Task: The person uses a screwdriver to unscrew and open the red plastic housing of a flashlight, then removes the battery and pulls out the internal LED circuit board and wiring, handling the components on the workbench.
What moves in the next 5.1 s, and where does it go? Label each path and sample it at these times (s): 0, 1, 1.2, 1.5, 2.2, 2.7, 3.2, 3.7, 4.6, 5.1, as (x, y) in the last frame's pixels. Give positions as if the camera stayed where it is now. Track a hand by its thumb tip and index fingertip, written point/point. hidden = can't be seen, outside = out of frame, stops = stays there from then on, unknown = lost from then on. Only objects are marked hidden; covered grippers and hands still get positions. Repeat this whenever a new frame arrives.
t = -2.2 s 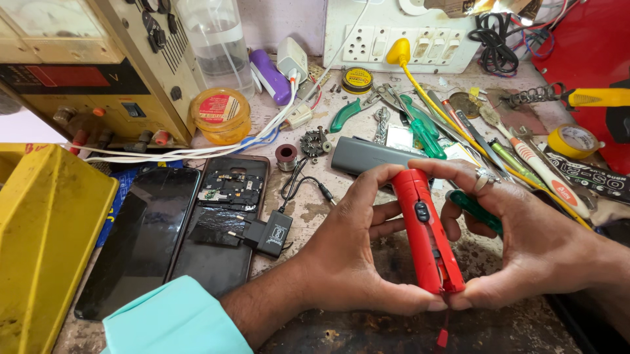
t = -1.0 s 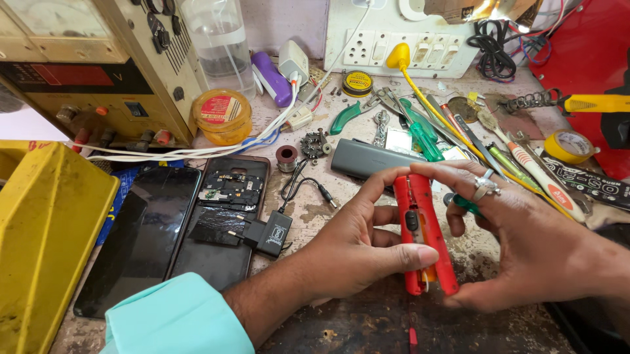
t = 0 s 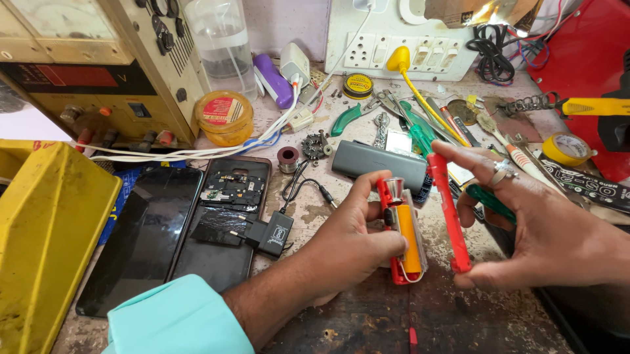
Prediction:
red flashlight cover half: (450, 213) (504, 219) (504, 215) (475, 234) (466, 291) (460, 281) (458, 281) (452, 280) (438, 183) (408, 136)
red flashlight base half: (392, 231) (386, 227) (340, 232) stops
orange cylindrical battery: (408, 239) (373, 232) (343, 243) stops
green-handled screwdriver: (489, 201) hidden hidden hidden (537, 205) (512, 248) (511, 248) (503, 255) (444, 270) (422, 281)
LED circuit board with wires: (391, 217) hidden hidden hidden (338, 229) stops
silver cone reflector: (395, 190) (384, 216) stops
translucent plastic diffuser strip: (417, 231) (383, 235) (357, 250) stops
left hand: (407, 241)/(395, 177) (366, 247)/(372, 200) (390, 241)/(374, 179) (430, 255)/(434, 197) (432, 311)/(427, 244) (435, 306)/(424, 236) (434, 304)/(418, 229) (431, 304)/(420, 236) (416, 220)/(391, 179) (385, 177)/(358, 140)
right hand: (449, 278)/(434, 140) (575, 229)/(458, 157) (594, 233)/(454, 173) (562, 220)/(441, 203) (565, 177)/(567, 145) (490, 257)/(527, 220) (490, 257)/(527, 223) (470, 270)/(507, 234) (432, 277)/(419, 257) (435, 290)/(403, 272)

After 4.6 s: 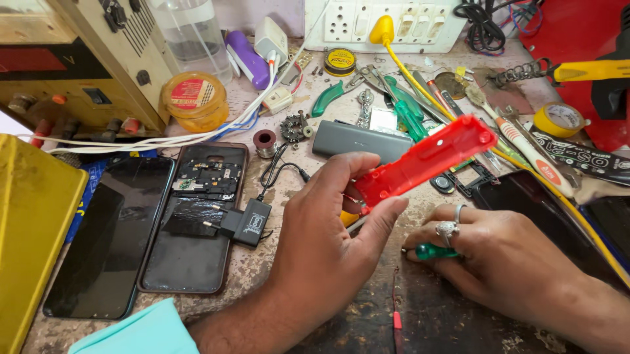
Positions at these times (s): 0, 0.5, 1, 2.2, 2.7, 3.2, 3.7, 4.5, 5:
red flashlight cover half: (423, 162) (389, 113) (450, 233) (445, 254) stops
green-handled screwdriver: (433, 252) (412, 263) (562, 207) (499, 204) (494, 213) (490, 209) (468, 203) (459, 206) (474, 197)
left hand: (401, 202)/(374, 160) (366, 159)/(336, 120) (424, 265)/(417, 231) (445, 245)/(436, 218) (347, 156)/(341, 147) (289, 132)/(301, 109) (310, 161)/(325, 145) (321, 151)/(314, 150) outside
right hand: (421, 259)/(407, 239) (425, 271)/(393, 255) (509, 231)/(497, 216) (462, 227)/(482, 207) (450, 237)/(467, 225) (446, 232)/(440, 213) (431, 215)/(436, 199) (420, 220)/(422, 197) (435, 208)/(435, 193)

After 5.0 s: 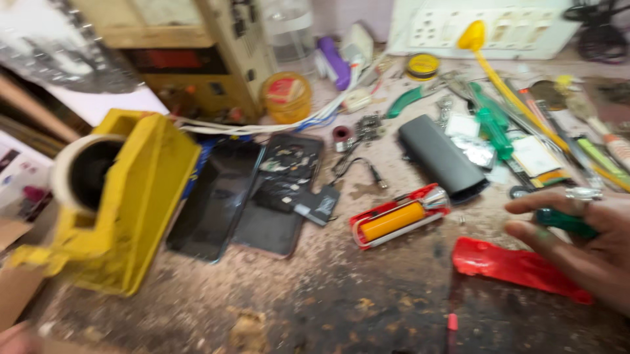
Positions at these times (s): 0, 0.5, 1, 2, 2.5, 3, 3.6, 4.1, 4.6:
red flashlight cover half: (517, 268) (517, 268) (508, 267) (485, 240) (490, 243) (576, 151) (539, 149) stops
red flashlight base half: (396, 208) (396, 208) (396, 208) (411, 201) (404, 209) (434, 213) (434, 225) (450, 227) (458, 234)
orange cylindrical battery: (392, 221) (392, 221) (392, 221) (395, 222) (388, 229) (416, 234) (446, 236) (468, 239) (478, 238)
green-handled screwdriver: (563, 221) (558, 221) (544, 244) (577, 150) (592, 157) stops
LED circuit board with wires: (382, 210) (382, 210) (382, 210) hidden hidden hidden hidden hidden (460, 234)
silver cone reflector: (434, 200) (434, 200) (434, 200) (424, 202) (418, 210) (447, 210) (422, 185) (443, 188) (449, 185)
translucent plastic diffuser strip: (405, 230) (405, 230) (405, 230) (392, 235) (404, 234) (428, 241) (455, 222) (475, 219) (483, 223)
left hand: (117, 284)/(111, 280) (79, 309)/(70, 303) unknown
right hand: (511, 228)/(513, 212) (516, 235)/(519, 216) (521, 305)/(500, 229) (579, 159)/(571, 131) (505, 280)/(485, 228) (553, 181)/(591, 148) (513, 231)/(514, 204) (502, 266)/(480, 223) (512, 262)/(494, 212)

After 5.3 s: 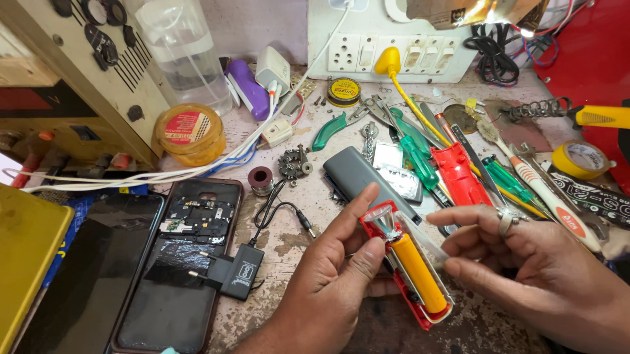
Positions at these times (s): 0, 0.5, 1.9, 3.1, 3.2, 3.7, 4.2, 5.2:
red flashlight base half: (401, 270) (397, 273) (404, 269) (413, 294) (410, 305) (420, 293) (418, 293) (401, 298)
orange cylindrical battery: (418, 273) (417, 269) (431, 264) (506, 264) (493, 274) (494, 289) (501, 273) (473, 256)
LED circuit board with wires: (401, 272) (400, 273) (411, 272) (446, 268) (441, 277) (479, 272) (465, 279) (444, 290)
silver cone reflector: (384, 221) (383, 219) (387, 228) (395, 239) (408, 252) (441, 266) (441, 266) (421, 261)
left hand: (378, 244)/(376, 192) (380, 245)/(381, 196) (397, 263)/(392, 203) (405, 270)/(405, 216) (408, 278)/(409, 220) (434, 291)/(430, 241) (429, 289)/(431, 244) (413, 279)/(407, 254)
right hand: (456, 272)/(437, 224) (449, 274)/(438, 232) (444, 291)/(447, 257) (470, 285)/(470, 237) (459, 308)/(448, 239) (438, 299)/(437, 245) (452, 293)/(446, 254) (438, 266)/(429, 247)

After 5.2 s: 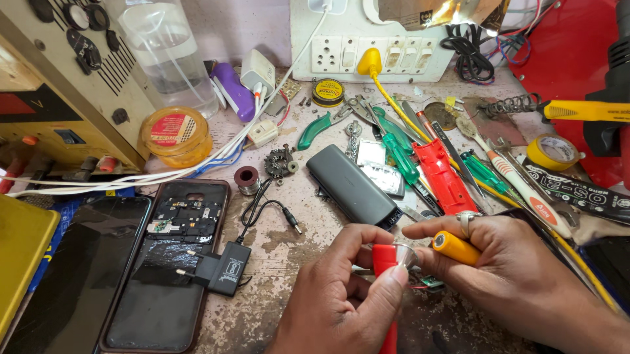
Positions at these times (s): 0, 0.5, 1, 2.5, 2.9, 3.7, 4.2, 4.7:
red flashlight base half: (387, 290) (387, 296) (385, 295) (281, 207) stops
orange cylindrical battery: (458, 249) (467, 259) (469, 245) (534, 235) (593, 175) (472, 275) (415, 271) (418, 269)
LED circuit board with wires: (429, 282) (423, 273) (428, 271) (466, 238) (465, 187) (420, 275) (409, 263) (428, 262)
silver cone reflector: (406, 254) (411, 257) (404, 244) hidden (389, 249) hidden hidden hidden
left hand: (399, 272)/(392, 248) (397, 261)/(398, 242) (393, 260)/(398, 239) (436, 236)/(435, 194) (378, 213)/(381, 188) (363, 235)/(368, 221) (399, 277)/(396, 250) (406, 273)/(406, 247)
right hand: (424, 259)/(415, 242) (425, 280)/(416, 249) (423, 263)/(416, 240) (524, 196)/(461, 178) outside/(566, 160) (458, 262)/(444, 238) (445, 258)/(441, 230) (430, 281)/(430, 242)

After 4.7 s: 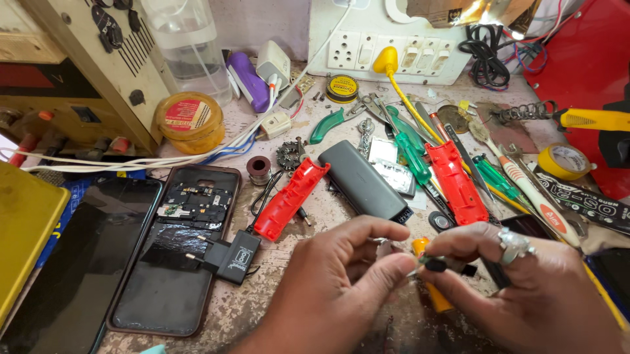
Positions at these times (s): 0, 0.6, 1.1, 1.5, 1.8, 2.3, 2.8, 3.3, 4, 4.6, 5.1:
LED circuit board with wires: (433, 264) (424, 255) (433, 248) (441, 250) stops
left hand: (412, 272)/(413, 247) (393, 245)/(395, 228) (411, 270)/(401, 232) (398, 266)/(398, 229) (395, 264)/(396, 230) (398, 263)/(394, 226) (398, 261)/(396, 227) (400, 262)/(395, 227) (400, 262)/(395, 228) (391, 256)/(392, 231) (390, 255)/(395, 245)
right hand: (433, 282)/(436, 244) (440, 274)/(426, 247) (443, 266)/(433, 240) (439, 268)/(438, 242) (452, 262)/(441, 240) (444, 263)/(445, 244) (447, 259)/(441, 240) (442, 259)/(445, 242) (441, 257)/(439, 235) (439, 265)/(445, 240) (439, 268)/(432, 228)

